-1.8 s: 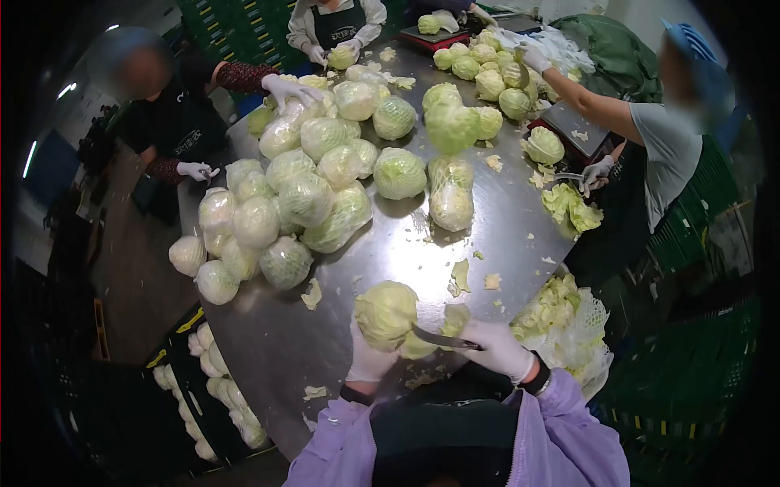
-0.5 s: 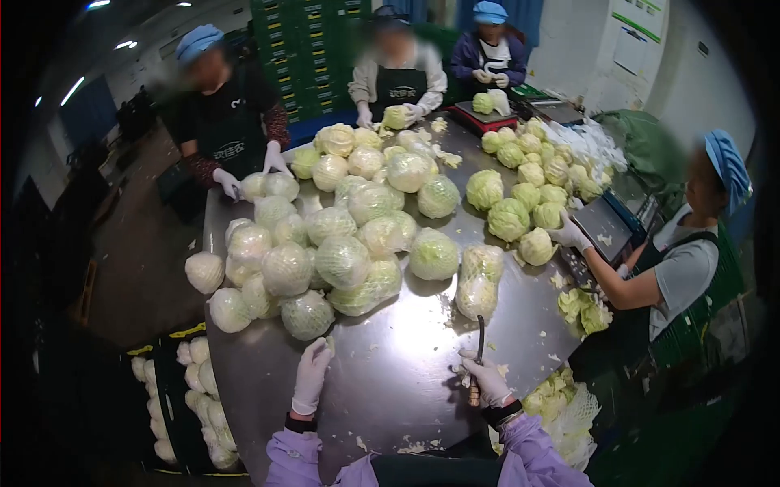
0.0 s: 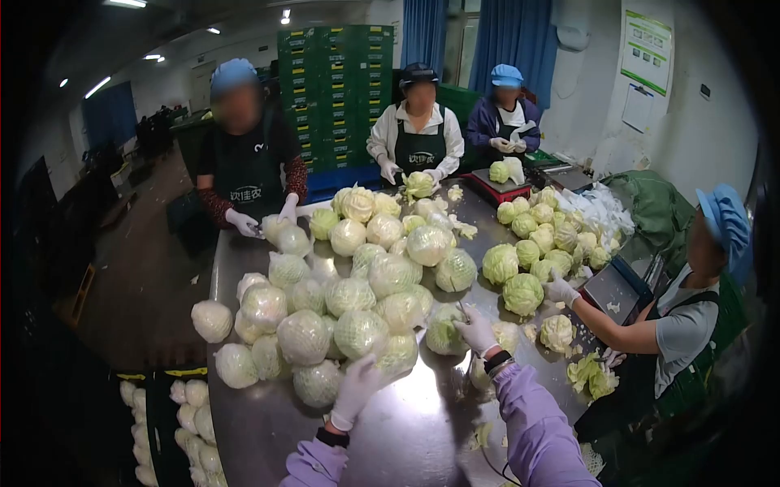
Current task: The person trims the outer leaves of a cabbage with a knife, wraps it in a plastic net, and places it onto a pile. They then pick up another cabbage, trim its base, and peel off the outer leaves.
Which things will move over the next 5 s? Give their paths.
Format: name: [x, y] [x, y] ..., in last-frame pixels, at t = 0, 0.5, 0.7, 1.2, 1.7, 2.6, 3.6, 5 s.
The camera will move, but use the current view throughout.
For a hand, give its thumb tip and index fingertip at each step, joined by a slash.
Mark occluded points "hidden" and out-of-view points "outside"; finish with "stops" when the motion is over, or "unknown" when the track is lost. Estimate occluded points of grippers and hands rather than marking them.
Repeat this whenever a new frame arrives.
curved knife: [467, 321] [477, 381] [462, 385] [453, 479] [476, 479] outside [476, 473] [450, 462]
pale green cabbage: [446, 329] [433, 391] [429, 408] outside [425, 476] outside [451, 473] outside
white foam net with plastic wrap: [446, 329] [433, 391] [429, 408] outside [425, 476] outside [451, 473] outside
left hand: [378, 373]/[372, 360] [428, 390]/[408, 365] [424, 412]/[410, 383] outside/[397, 482] [418, 481]/[410, 460] outside/[444, 480] [472, 480]/[456, 461] outside/[402, 474]
right hand: [453, 322]/[458, 308] [458, 395]/[471, 374] [451, 397]/[447, 393] [443, 482]/outside outside/[459, 485] outside outside [448, 484]/[452, 469]

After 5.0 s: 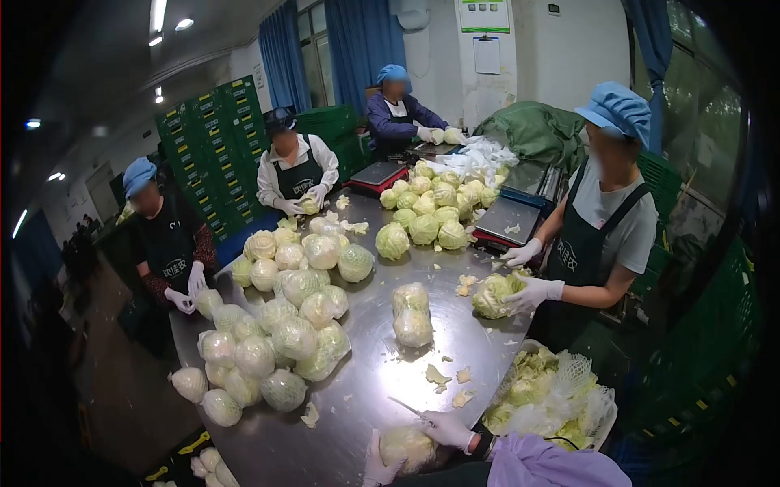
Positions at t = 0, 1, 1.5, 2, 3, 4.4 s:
curved knife: [411, 410] [389, 444] [397, 406] [419, 412] [534, 390] [441, 405]
pale green cabbage: [406, 448] [388, 473] [395, 464] [400, 439] [319, 427] [397, 444]
white foam net with plastic wrap: [406, 448] [388, 473] [387, 450] [356, 440] [523, 427] hidden
left hand: [400, 456]/[375, 434] [391, 450]/[402, 443] [369, 442]/[384, 439] [338, 437]/[359, 430] [314, 426]/[301, 415] [402, 449]/[380, 424]
right hand: [420, 429]/[418, 416] [421, 467]/[396, 470] [407, 424]/[409, 414] [420, 434]/[417, 426] [531, 407]/[531, 408] [447, 409]/[448, 409]

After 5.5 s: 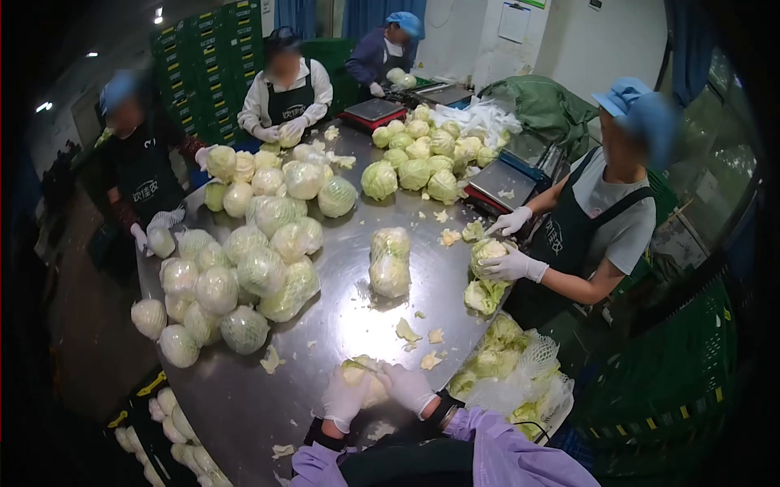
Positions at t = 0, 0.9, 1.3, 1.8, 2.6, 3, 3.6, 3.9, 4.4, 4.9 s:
curved knife: [372, 368] hidden hidden [386, 342] [396, 360] [359, 373] [372, 350] [394, 346] [364, 380] hidden
pale green cabbage: [363, 381] [366, 380] [368, 376] [369, 374] [353, 391] [357, 383] [352, 382] [341, 399] [364, 398] [366, 391]
left hand: [369, 377]/[340, 365] [363, 371]/[342, 366] [368, 362]/[348, 364] [366, 357]/[347, 360] [354, 397]/[328, 377] [361, 385]/[334, 369] [345, 384]/[330, 365] [328, 407]/[314, 385] [365, 398]/[348, 381] [370, 387]/[354, 376]
right hand: [379, 376]/[385, 367] [376, 368]/[381, 365] [382, 361]/[384, 359] [387, 355]/[391, 355] [396, 370]/[397, 354] [371, 381]/[374, 360] [375, 364]/[377, 354] [392, 364]/[397, 360] [369, 388]/[368, 369] [372, 383]/[375, 362]

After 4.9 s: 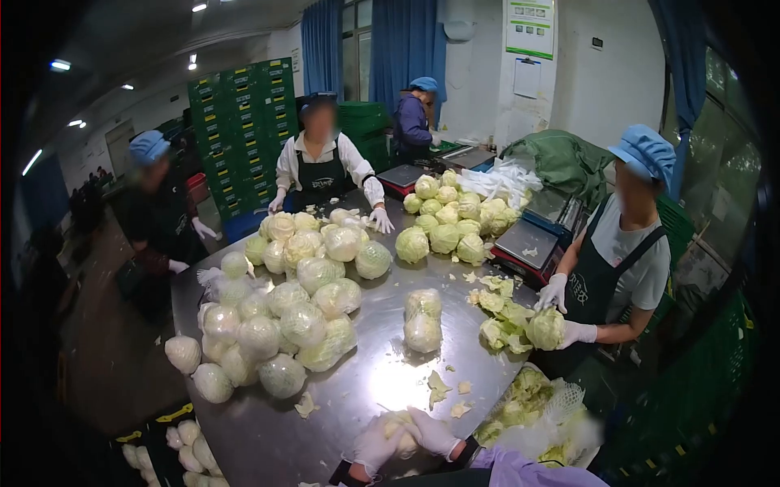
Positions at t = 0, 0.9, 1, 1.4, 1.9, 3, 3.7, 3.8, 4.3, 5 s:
curved knife: hidden hidden hidden [417, 405] [420, 415] [419, 413] [437, 383] [447, 380] [463, 386] [486, 393]
pale green cabbage: [399, 433] [410, 430] [413, 432] [410, 431] [417, 437] [407, 434] [402, 433] [394, 434] [352, 437] [353, 431]
bunch of outer cabbage leaves: hidden hidden hidden hidden hidden hidden [426, 415] [424, 411] [397, 421] [511, 382]
left hand: [403, 429]/[388, 420] [419, 429]/[405, 421] [421, 430]/[405, 419] [415, 430]/[403, 412] [422, 432]/[412, 418] [408, 444]/[401, 419] [398, 443]/[399, 420] [388, 443]/[390, 420] [359, 454]/[337, 427] [377, 442]/[371, 424]
right hand: [405, 426]/[408, 408] [418, 427]/[426, 419] [424, 427]/[432, 421] [420, 431]/[425, 412] [431, 431]/[434, 419] [419, 435]/[427, 420] [438, 411]/[436, 407] [444, 403]/[443, 400] [414, 407]/[416, 393] [485, 411]/[484, 397]

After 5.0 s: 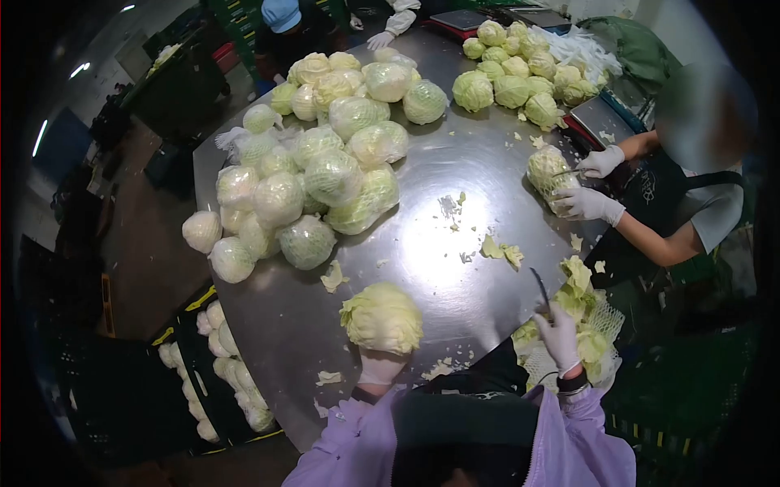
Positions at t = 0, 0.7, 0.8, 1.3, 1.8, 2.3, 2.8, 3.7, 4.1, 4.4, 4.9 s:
curved knife: [544, 296] [463, 299] [461, 300] [450, 303] [468, 280] [481, 291] [466, 313] [451, 299] [457, 283] [430, 295] [428, 327]
pale green cabbage: [383, 319] [425, 328] [429, 322] [438, 313] [444, 311] [425, 336] [436, 321] [446, 325] [421, 331] [420, 343] [406, 339]
cut cabbage base: hidden hidden hidden hidden hidden [472, 306] [490, 295] stops
left hand: [409, 336]/[405, 311] [427, 345]/[394, 309] [432, 336]/[398, 304] [451, 320]/[413, 292] [452, 322]/[418, 290] [421, 350]/[398, 309] [449, 342]/[416, 302] [451, 358]/[435, 308] [432, 352]/[408, 310] [429, 363]/[411, 321] [417, 361]/[395, 325]
right hand: [537, 319]/[539, 301] [462, 321]/[453, 321] [467, 320]/[466, 305] [460, 317]/[467, 294] [473, 293]/[477, 286] [473, 308]/[482, 303] [464, 326]/[471, 298] [457, 314]/[462, 305] [460, 303]/[470, 280] [431, 310]/[435, 309] [426, 344]/[432, 317]

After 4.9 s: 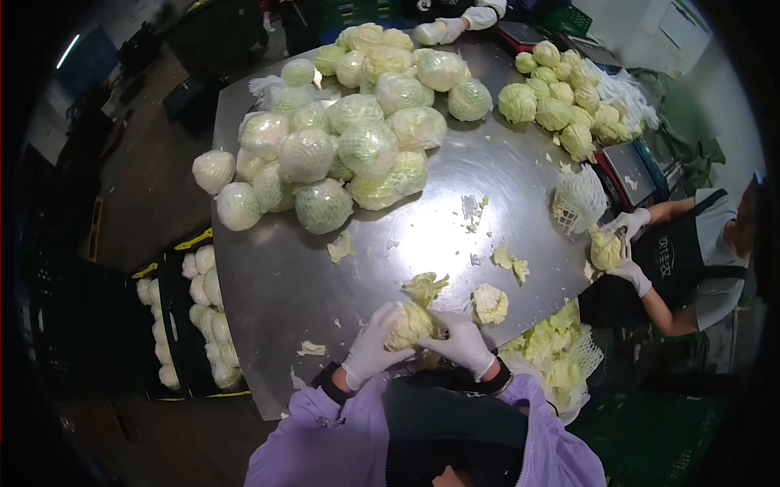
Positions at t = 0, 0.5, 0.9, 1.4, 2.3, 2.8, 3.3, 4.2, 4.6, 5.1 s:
curved knife: [431, 319] [451, 298] hidden hidden [571, 316] [478, 295] [481, 297] [505, 274] [482, 296] [503, 270]
pale green cabbage: [407, 326] [406, 328] [394, 300] [433, 331] [420, 316] [441, 323] [428, 309] [421, 313] [442, 296] [507, 226]
bunch of outer cabbage leaves: [424, 289] [438, 303] [545, 336] [573, 354] hidden hidden hidden hidden hidden hidden
left hand: [413, 351]/[399, 310] [404, 331]/[389, 302] [389, 308]/[404, 289] [401, 319]/[416, 301] [436, 324]/[438, 299] [404, 306]/[436, 295] [421, 318]/[439, 304] [409, 310]/[437, 307] [401, 297]/[420, 291] [342, 272]/[352, 267]
right hand: [427, 335]/[436, 310] [455, 320]/[459, 303] [545, 335]/[557, 326] [449, 349]/[470, 304] [541, 371]/[535, 362] [471, 316]/[483, 297] [469, 328]/[475, 295] [503, 286]/[512, 278] [464, 312]/[456, 293] [532, 240]/[509, 230]

